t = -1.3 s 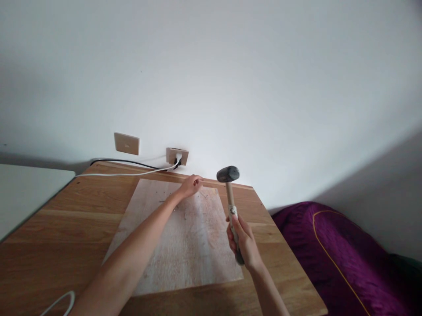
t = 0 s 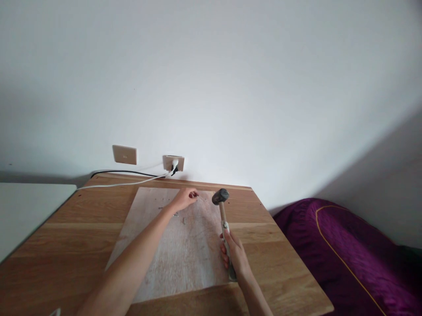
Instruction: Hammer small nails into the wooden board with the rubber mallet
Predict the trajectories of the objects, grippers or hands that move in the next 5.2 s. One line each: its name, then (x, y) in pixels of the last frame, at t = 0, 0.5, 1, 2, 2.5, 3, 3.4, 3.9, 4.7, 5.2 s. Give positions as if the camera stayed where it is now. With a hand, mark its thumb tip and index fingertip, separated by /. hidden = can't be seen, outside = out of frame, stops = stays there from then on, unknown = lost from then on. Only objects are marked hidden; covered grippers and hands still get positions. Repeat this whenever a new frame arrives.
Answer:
rubber mallet: (225, 226) (224, 225) (224, 226) (220, 210) (224, 213) (210, 216) (220, 214) (213, 220) (222, 229) (223, 229)
small nail: hidden hidden hidden hidden hidden hidden hidden hidden (177, 208) (191, 195)
left hand: (196, 198)/(199, 197) (196, 199)/(199, 198) (200, 200)/(199, 198) (199, 202)/(201, 196) (198, 200)/(198, 200) (201, 207)/(199, 191) (198, 200)/(197, 201) (202, 206)/(200, 188) (176, 206)/(180, 208) (189, 198)/(191, 199)
right hand: (225, 227)/(221, 238) (224, 227)/(221, 237) (224, 227)/(221, 237) (219, 213)/(217, 223) (222, 215)/(219, 225) (209, 216)/(210, 227) (218, 216)/(217, 224) (213, 220)/(211, 229) (220, 232)/(218, 240) (222, 231)/(218, 240)

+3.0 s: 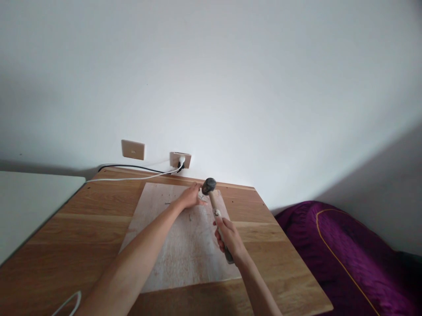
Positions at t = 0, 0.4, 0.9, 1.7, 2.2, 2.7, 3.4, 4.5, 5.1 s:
rubber mallet: (217, 214) (227, 213) (220, 218) (229, 228) (229, 227) (229, 227) (229, 228) (210, 218) (223, 207)
small nail: hidden hidden hidden (183, 205) (197, 193) (196, 194) (198, 195) hidden (198, 195)
left hand: (206, 205)/(204, 190) (203, 198)/(202, 199) (207, 204)/(205, 187) (182, 203)/(186, 205) (194, 196)/(197, 197) (195, 196)/(196, 198) (195, 198)/(197, 199) (196, 203)/(197, 188) (198, 203)/(197, 186)
right hand: (217, 214)/(216, 225) (226, 214)/(223, 223) (220, 218)/(217, 227) (227, 230)/(223, 238) (229, 229)/(223, 238) (230, 228)/(223, 238) (229, 229)/(223, 238) (212, 219)/(210, 228) (221, 214)/(216, 220)

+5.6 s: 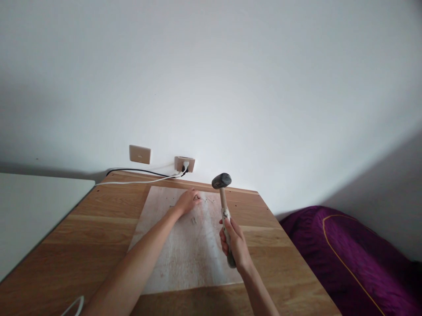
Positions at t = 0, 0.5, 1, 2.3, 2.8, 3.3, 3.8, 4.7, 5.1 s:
rubber mallet: (226, 213) (218, 216) (226, 228) (228, 228) (228, 228) (227, 227) (218, 216) (212, 218) (220, 210)
small nail: hidden hidden (195, 220) (192, 195) stops
left hand: (200, 202)/(199, 201) (202, 205)/(198, 183) (191, 217)/(199, 219) (191, 199)/(192, 200) (191, 199)/(194, 200) (193, 199)/(196, 198) (194, 200)/(196, 196) (195, 202)/(193, 197) (196, 202)/(194, 191)
right hand: (225, 218)/(220, 226) (218, 218)/(214, 228) (228, 230)/(222, 238) (229, 231)/(221, 239) (228, 231)/(221, 239) (228, 231)/(222, 239) (219, 218)/(214, 227) (212, 218)/(209, 227) (220, 214)/(215, 221)

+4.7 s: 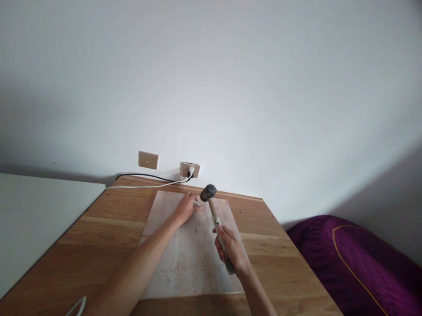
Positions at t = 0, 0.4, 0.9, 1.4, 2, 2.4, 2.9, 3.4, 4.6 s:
rubber mallet: (217, 222) (225, 215) (226, 217) (211, 224) (225, 236) (225, 235) (226, 236) (225, 236) (216, 219)
small nail: hidden hidden hidden hidden (182, 220) (190, 198) stops
left hand: (199, 206)/(197, 201) (200, 207)/(199, 195) (198, 204)/(196, 205) (193, 196)/(194, 190) (181, 217)/(182, 219) (189, 204)/(192, 202) (191, 202)/(190, 202) (191, 203)/(192, 201) (192, 204)/(191, 205)
right hand: (217, 222)/(214, 231) (225, 218)/(220, 225) (226, 220)/(221, 228) (212, 223)/(210, 235) (226, 237)/(220, 248) (227, 237)/(220, 248) (227, 237)/(220, 248) (226, 237)/(220, 248) (216, 221)/(212, 230)

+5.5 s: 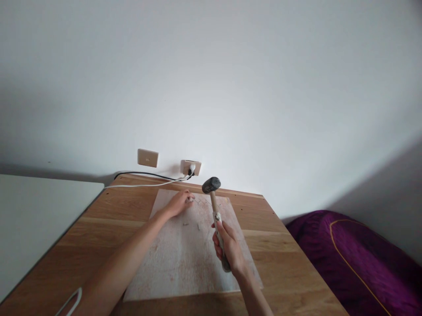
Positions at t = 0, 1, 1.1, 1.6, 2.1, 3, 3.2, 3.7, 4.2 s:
rubber mallet: (218, 217) (218, 230) (218, 231) (218, 231) (218, 230) (219, 231) (218, 231) (208, 220) (203, 222)
small nail: hidden (179, 207) (178, 205) (186, 197) (188, 196) (187, 198) stops
left hand: (191, 203)/(193, 200) (176, 211)/(177, 209) (175, 208)/(177, 207) (185, 198)/(187, 199) (188, 199)/(189, 200) (189, 201)/(188, 199) (189, 202)/(186, 201) (186, 201)/(187, 202) (187, 204)/(187, 199)
right hand: (217, 219)/(212, 229) (220, 233)/(215, 243) (221, 233)/(216, 243) (221, 233)/(216, 243) (221, 233)/(216, 242) (221, 233)/(215, 242) (220, 233)/(215, 242) (209, 221)/(205, 231) (204, 220)/(201, 233)

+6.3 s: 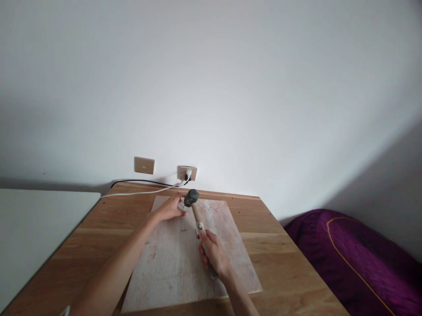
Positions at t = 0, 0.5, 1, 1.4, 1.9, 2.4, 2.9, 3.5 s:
rubber mallet: (200, 226) (222, 232) (220, 233) (220, 232) (220, 232) (219, 233) (198, 222) (202, 222)
small nail: (197, 233) (198, 234) (180, 198) (179, 201) (179, 202) stops
left hand: (186, 213)/(188, 197) (195, 237)/(200, 236) (178, 201)/(181, 202) (179, 204)/(178, 205) (179, 206)/(178, 206) (182, 206)/(178, 207) (179, 211)/(181, 198) (179, 210)/(183, 199)
right hand: (201, 225)/(199, 238) (222, 234)/(218, 243) (222, 234)/(217, 245) (220, 234)/(216, 243) (221, 234)/(216, 244) (220, 236)/(216, 245) (198, 223)/(196, 234) (201, 223)/(199, 233)

